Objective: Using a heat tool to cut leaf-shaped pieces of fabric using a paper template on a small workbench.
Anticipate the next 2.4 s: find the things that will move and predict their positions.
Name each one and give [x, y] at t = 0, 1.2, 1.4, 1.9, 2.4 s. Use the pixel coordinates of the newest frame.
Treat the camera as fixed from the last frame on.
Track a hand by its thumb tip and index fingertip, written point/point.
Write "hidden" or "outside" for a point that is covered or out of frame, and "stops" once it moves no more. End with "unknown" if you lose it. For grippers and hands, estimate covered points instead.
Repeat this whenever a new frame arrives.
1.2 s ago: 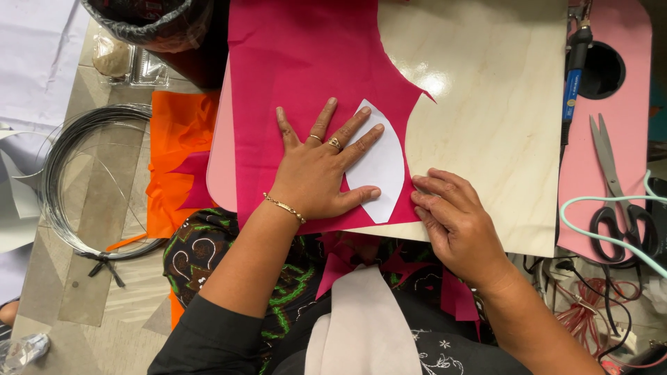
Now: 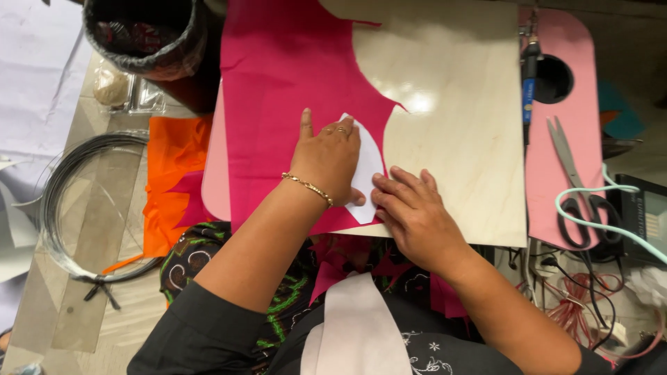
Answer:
blue and black soldering iron: [529, 81] [526, 75] [527, 71] [544, 67] [520, 148]
right hand: [373, 212]/[371, 197] [530, 86]/[538, 82] [528, 82]/[537, 82] [544, 83]/[550, 76] [535, 175]/[519, 142]

